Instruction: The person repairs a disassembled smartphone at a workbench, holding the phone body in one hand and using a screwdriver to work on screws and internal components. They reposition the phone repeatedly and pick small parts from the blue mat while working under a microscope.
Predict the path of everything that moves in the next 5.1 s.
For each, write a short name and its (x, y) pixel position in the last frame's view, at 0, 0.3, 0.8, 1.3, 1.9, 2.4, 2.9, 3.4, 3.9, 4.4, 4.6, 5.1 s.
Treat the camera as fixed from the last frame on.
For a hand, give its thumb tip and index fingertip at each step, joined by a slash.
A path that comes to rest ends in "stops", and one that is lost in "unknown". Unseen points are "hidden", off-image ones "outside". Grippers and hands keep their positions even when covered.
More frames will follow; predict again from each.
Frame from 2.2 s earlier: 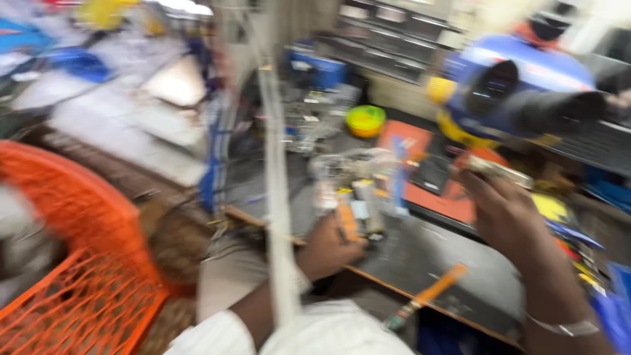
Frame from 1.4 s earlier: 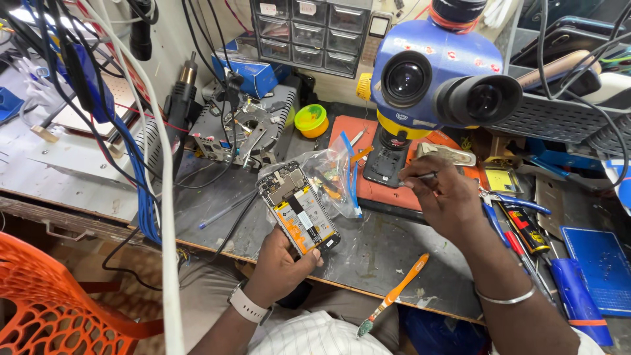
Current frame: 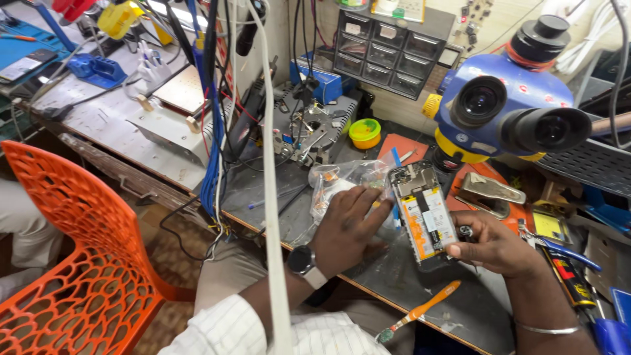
opened smartphone body with exposed battery: (423, 215) (420, 213) (424, 212) (421, 209) (420, 207) (411, 213) (363, 214) (348, 200) stops
silver precision screwdriver: (465, 232) (462, 229) (466, 230) (465, 227) (461, 226) (453, 231) (417, 235) hidden hidden hidden outside outside
clear zip bag of parts with blue seal: (350, 182) (350, 182) (335, 199) (282, 208) (258, 189) (260, 181) stops
left hand: (384, 250)/(386, 203) (381, 216)/(388, 199) (306, 203)/(306, 196) (235, 194)/(238, 189) (271, 219)/(270, 195) (293, 219)/(289, 197) (377, 253)/(375, 225) (358, 233)/(346, 193) (360, 235)/(346, 191) (354, 239)/(344, 202) (356, 238)/(348, 198) (357, 239)/(348, 197)
right hand: (450, 249)/(433, 236) (447, 245)/(430, 237) (452, 244)/(436, 236) (449, 241)/(432, 231) (446, 241)/(431, 234) (437, 247)/(419, 233) (401, 250)/(396, 240) (577, 266)/(575, 242) unknown

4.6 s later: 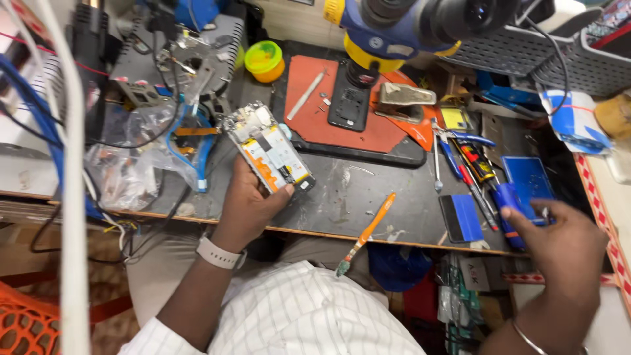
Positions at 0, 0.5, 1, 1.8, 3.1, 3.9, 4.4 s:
opened smartphone body with exposed battery: (267, 150) (267, 150) (263, 153) (265, 152) (238, 154) (254, 150) (252, 155)
silver precision screwdriver: (542, 217) (530, 217) (529, 207) (540, 209) hidden (333, 137) (327, 153)
blue magnetic screw mat: (528, 183) (528, 183) (528, 183) (529, 183) (322, 200) (309, 194) (309, 194)
left hand: (289, 187)/(267, 145) (290, 187)/(267, 144) (284, 190)/(265, 146) (286, 188)/(266, 146) (255, 191)/(230, 143) (266, 185)/(253, 138) (264, 193)/(266, 174)
right hand: (504, 212)/(537, 206) (499, 223)/(528, 216) (511, 202)/(526, 204) (507, 208)/(549, 201) (352, 236)/(353, 155) (323, 138)/(325, 139) (325, 161)/(328, 133)

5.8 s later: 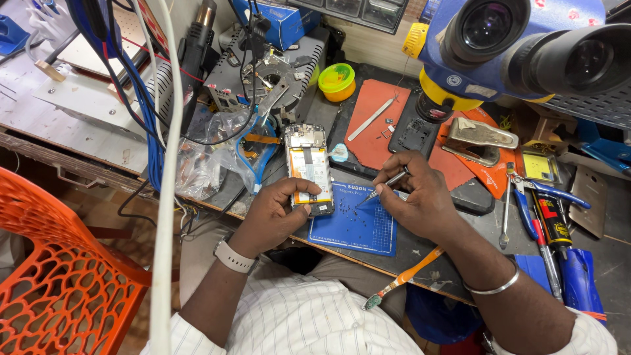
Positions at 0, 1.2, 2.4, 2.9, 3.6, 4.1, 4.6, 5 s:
silver precision screwdriver: (385, 184) (355, 117) (383, 175) (386, 170) (365, 179) (365, 181) (367, 188) (359, 193)
left hand: (310, 208)/(318, 193) (312, 210)/(322, 195) (310, 210)/(318, 195) (313, 211)/(320, 197) (326, 210)/(328, 200) stops
right hand: (379, 188)/(388, 165) (354, 127)/(361, 117) (385, 172)/(387, 148) (389, 168)/(395, 145) (372, 180)/(377, 161) (370, 183)/(379, 166) (372, 190)/(384, 172) (362, 196)/(372, 179)

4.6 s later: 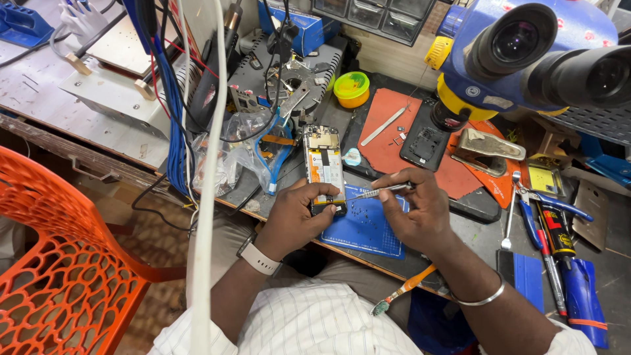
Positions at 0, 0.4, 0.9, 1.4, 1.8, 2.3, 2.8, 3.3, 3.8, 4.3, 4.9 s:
silver precision screwdriver: (380, 191) (372, 196) (367, 201) (368, 202) (369, 200) (371, 198) (392, 190) (380, 197) stops
left hand: (333, 209)/(335, 192) (333, 210)/(335, 194) (334, 213)/(337, 194) (333, 212)/(335, 194) (335, 211)/(337, 193) (325, 212)/(335, 190) stops
right hand: (385, 194)/(397, 177) (375, 199)/(385, 183) (368, 215)/(373, 194) (368, 213)/(372, 196) (368, 213)/(373, 193) (369, 212)/(373, 190) (388, 197)/(393, 172) (379, 202)/(382, 179) stops

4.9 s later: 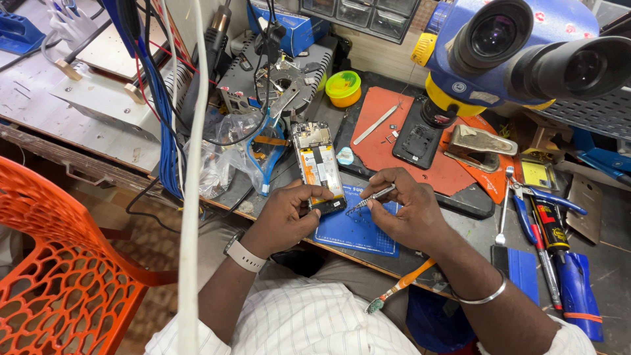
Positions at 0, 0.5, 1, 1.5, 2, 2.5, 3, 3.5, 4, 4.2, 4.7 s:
silver precision screwdriver: (373, 197) (375, 193) (369, 193) (367, 194) (367, 194) (360, 203) (357, 205) (355, 205) (393, 182) (387, 188) (391, 187)
right hand: (372, 202)/(375, 180) (373, 200)/(380, 178) (367, 203)/(373, 182) (366, 204)/(371, 182) (365, 203)/(371, 182) (355, 215)/(362, 192) (355, 215)/(356, 197) (354, 212)/(362, 197) (386, 190)/(395, 162) stops

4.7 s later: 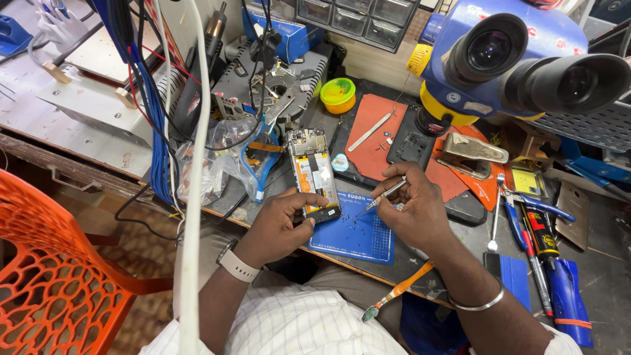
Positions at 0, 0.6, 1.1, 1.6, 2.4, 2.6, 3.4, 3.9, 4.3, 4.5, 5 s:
silver precision screwdriver: (385, 194) (386, 192) (368, 199) (364, 201) (363, 203) (363, 203) (364, 204) (369, 204) (364, 211) (361, 211) (354, 217)
left hand: (312, 223)/(325, 206) (312, 223)/(325, 206) (325, 225)/(322, 215) (325, 221)/(323, 215) (325, 221)/(325, 215) (325, 221)/(324, 215) (325, 221)/(324, 213) (318, 224)/(327, 210) stops
right hand: (381, 199)/(388, 173) (382, 198)/(389, 172) (368, 208)/(376, 188) (362, 211)/(369, 189) (362, 213)/(368, 193) (362, 213)/(368, 193) (361, 215)/(368, 194) (366, 213)/(375, 192) (359, 219)/(368, 199) (356, 220)/(364, 201) (350, 230)/(358, 205)

